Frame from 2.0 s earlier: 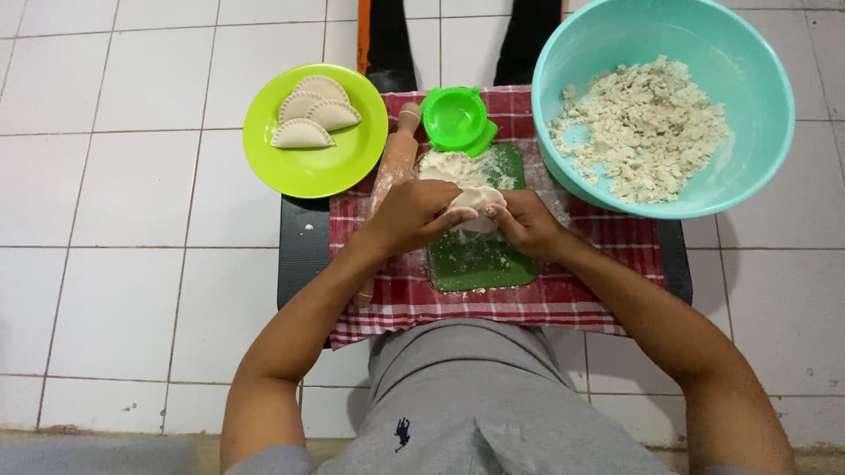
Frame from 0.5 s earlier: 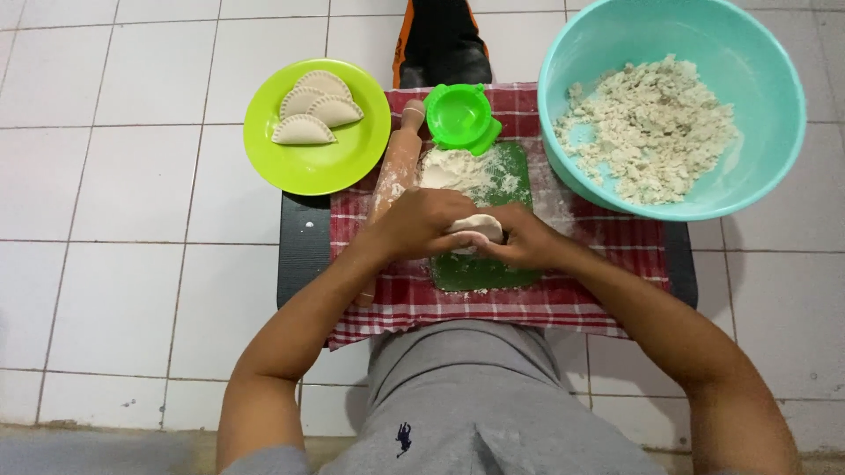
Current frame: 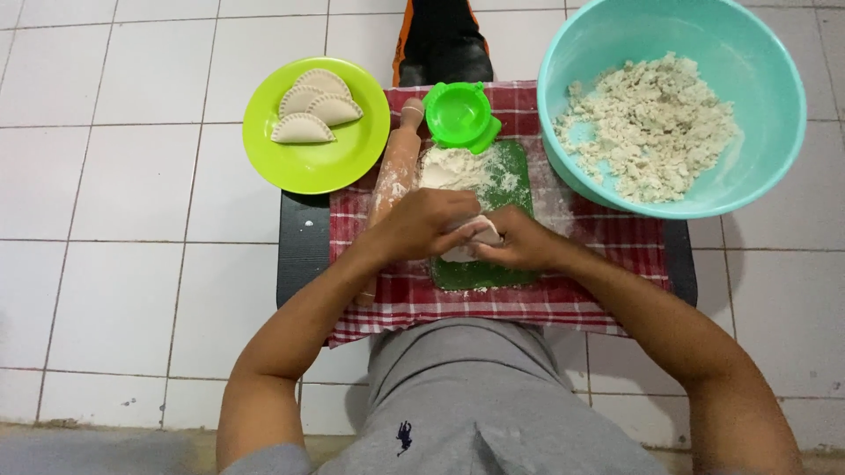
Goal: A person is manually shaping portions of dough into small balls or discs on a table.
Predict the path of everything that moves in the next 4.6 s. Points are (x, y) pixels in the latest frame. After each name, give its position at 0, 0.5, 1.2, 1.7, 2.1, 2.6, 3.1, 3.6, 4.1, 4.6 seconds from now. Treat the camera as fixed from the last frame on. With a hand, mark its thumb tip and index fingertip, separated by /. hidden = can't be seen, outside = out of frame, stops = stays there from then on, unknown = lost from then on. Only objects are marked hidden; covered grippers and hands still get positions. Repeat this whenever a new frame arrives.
flattened piece of white dough: (473, 237) (477, 219) (477, 221) (474, 232) (480, 223) (481, 220) (484, 227) (487, 222) (487, 212) (482, 228)
left hand: (482, 226)/(478, 224) (483, 223)/(468, 212) (476, 217)/(481, 203) (474, 225)/(478, 214) (475, 226)/(481, 210) (482, 229)/(475, 221) (478, 233)/(479, 231) (479, 234)/(476, 236) (479, 221)/(472, 221) (481, 223)/(460, 232)
right hand: (468, 247)/(490, 252) (475, 223)/(486, 247) (481, 221)/(486, 239) (484, 213)/(482, 235) (482, 212)/(479, 221) (493, 202)/(484, 210) (488, 211)/(488, 230) (484, 214)/(492, 228) (494, 194)/(490, 212) (485, 205)/(484, 215)

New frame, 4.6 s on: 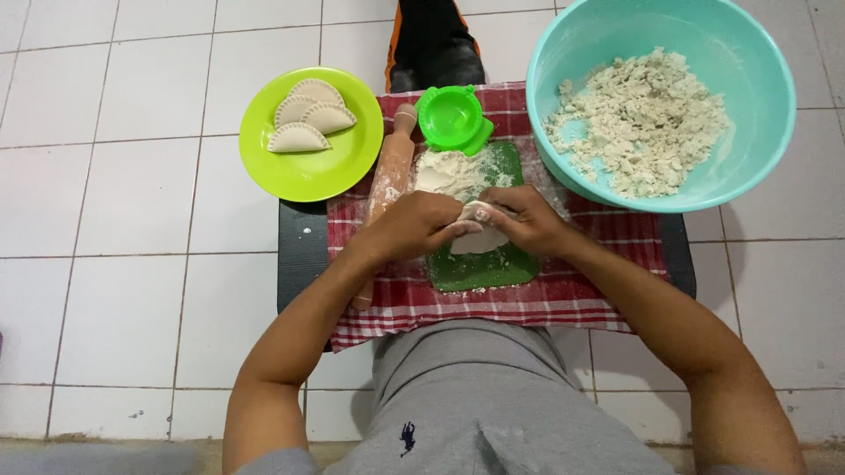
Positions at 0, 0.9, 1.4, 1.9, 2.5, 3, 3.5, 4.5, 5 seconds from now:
flattened piece of white dough: (477, 230) (481, 214) (475, 189) (467, 219) (471, 217) (477, 218) (478, 227) (481, 213) (473, 195)
left hand: (475, 224)/(455, 234) (472, 223)/(473, 214) (462, 187)/(457, 176) (468, 202)/(469, 177) (469, 208)/(474, 180) (473, 213)/(463, 219) (473, 222)/(477, 223) (476, 215)/(465, 213) (469, 200)/(460, 185)
right hand: (479, 207)/(478, 217) (479, 211)/(486, 208) (486, 187)/(493, 186) (472, 213)/(475, 221) (478, 200)/(474, 219) (485, 201)/(478, 210) (477, 203)/(480, 223) (487, 193)/(484, 197) (479, 194)/(477, 189)

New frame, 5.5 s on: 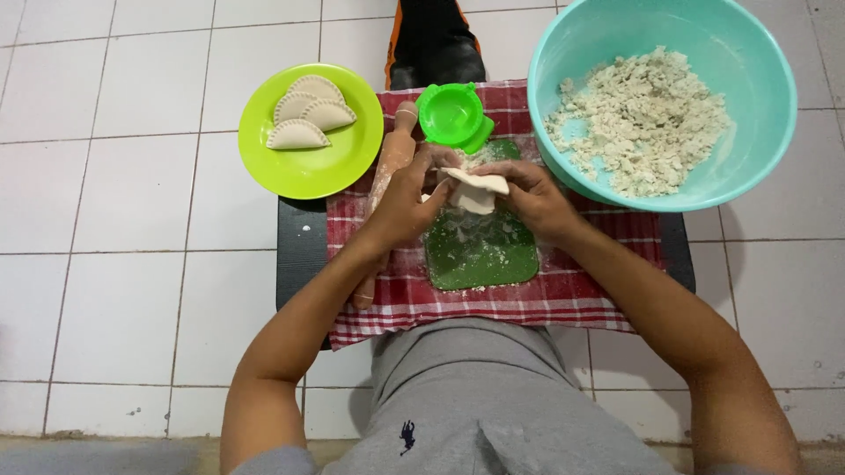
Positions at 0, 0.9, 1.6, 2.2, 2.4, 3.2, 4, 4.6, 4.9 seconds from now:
left hand: (452, 183)/(460, 162) (468, 189)/(461, 168) (470, 202)/(466, 178) (463, 182)/(447, 179) (471, 193)/(458, 182) (480, 207)/(473, 168) (465, 196)/(469, 179) (469, 186)/(462, 176) (472, 191)/(468, 168)
right hand: (492, 177)/(477, 169) (477, 196)/(470, 161) (481, 182)/(474, 198) (487, 179)/(482, 187) (483, 187)/(477, 190) (486, 190)/(484, 179) (481, 195)/(476, 175) (479, 190)/(477, 173) (484, 182)/(480, 176)

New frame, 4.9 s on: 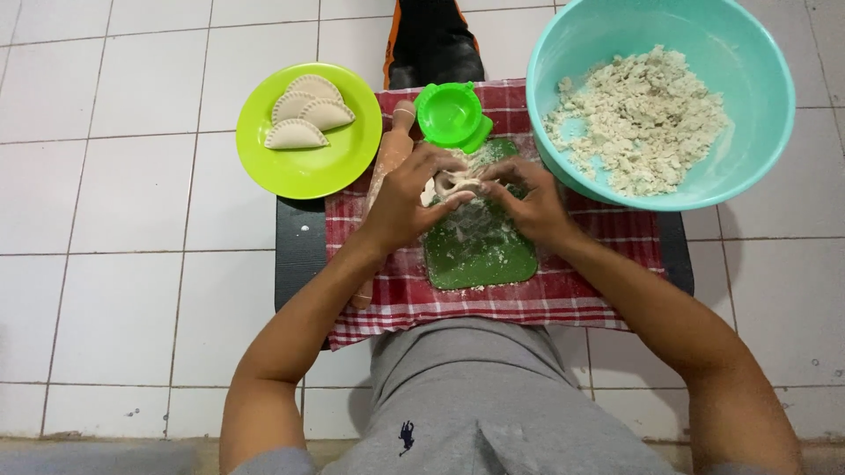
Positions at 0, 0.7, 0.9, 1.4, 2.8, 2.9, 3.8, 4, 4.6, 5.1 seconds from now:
flattened piece of white dough: (462, 187) (465, 196) (467, 203) (471, 207) (470, 182) (470, 182) (468, 187) stops
left hand: (471, 190)/(466, 167) (460, 182)/(456, 173) (465, 183)/(459, 180) (461, 178)/(446, 193) (465, 194)/(460, 176) (464, 193)/(461, 177) (464, 193)/(456, 188) (466, 190)/(456, 182) (467, 187)/(462, 168) (463, 188)/(458, 182)

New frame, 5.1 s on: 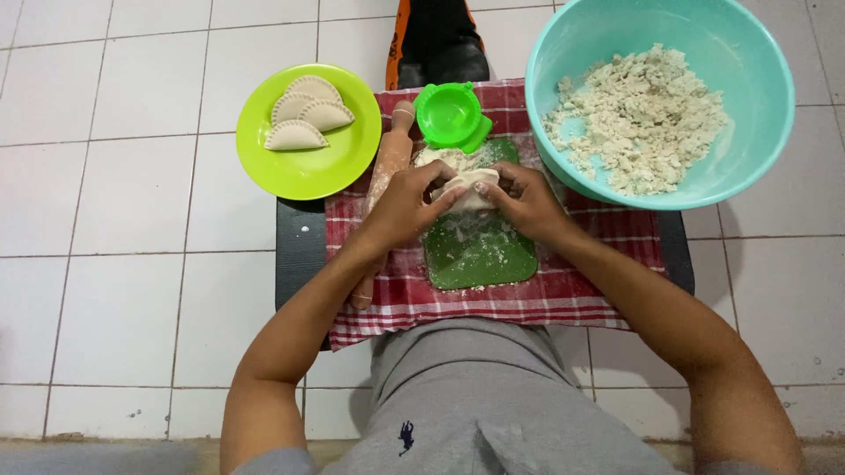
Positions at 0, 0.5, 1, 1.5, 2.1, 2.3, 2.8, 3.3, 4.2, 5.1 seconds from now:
flattened piece of white dough: (470, 189) (469, 183) (468, 191) (469, 191) (472, 188) (465, 191) (469, 204) (472, 213) (470, 211) (471, 219)
left hand: (463, 188)/(458, 182) (463, 187)/(460, 179) (470, 187)/(466, 171) (467, 190)/(463, 164) (473, 215)/(470, 160) (467, 190)/(462, 173) (475, 212)/(453, 204) (481, 235)/(466, 227) (468, 228)/(460, 224) (469, 222)/(463, 222)
right hand: (479, 183)/(476, 186) (484, 182)/(482, 174) (477, 192)/(476, 185) (478, 192)/(472, 173) (490, 179)/(477, 174) (482, 191)/(464, 183) (484, 183)/(482, 209) (483, 196)/(473, 213) (476, 212)/(477, 230) (476, 210)/(487, 237)

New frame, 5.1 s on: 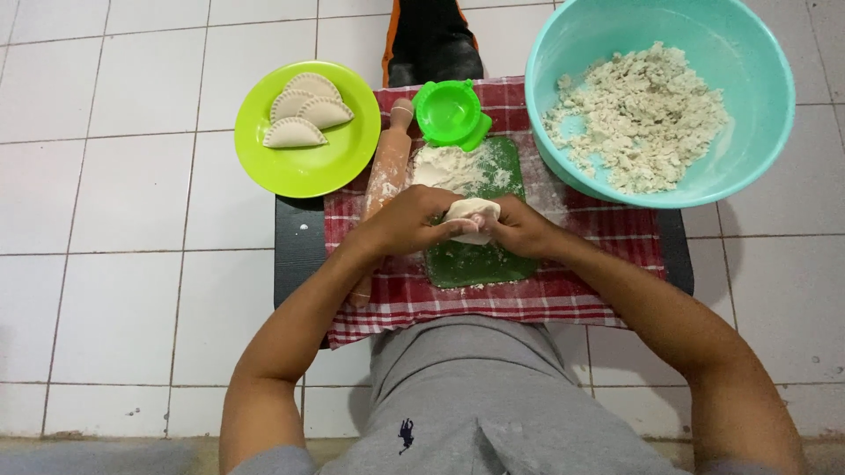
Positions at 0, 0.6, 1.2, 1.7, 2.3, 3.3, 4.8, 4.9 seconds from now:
left hand: (469, 222)/(463, 222) (471, 226)/(469, 222) (470, 222)/(462, 210) (472, 214)/(470, 219) (471, 217)/(460, 212) (472, 217)/(465, 207) (469, 191)/(454, 204) (471, 194)/(455, 205)
right hand: (477, 210)/(488, 237) (481, 199)/(471, 219) (470, 224)/(479, 240) (466, 247)/(474, 247) (469, 239)/(481, 253) (475, 225)/(466, 229) (477, 200)/(482, 219) (476, 199)/(479, 217)

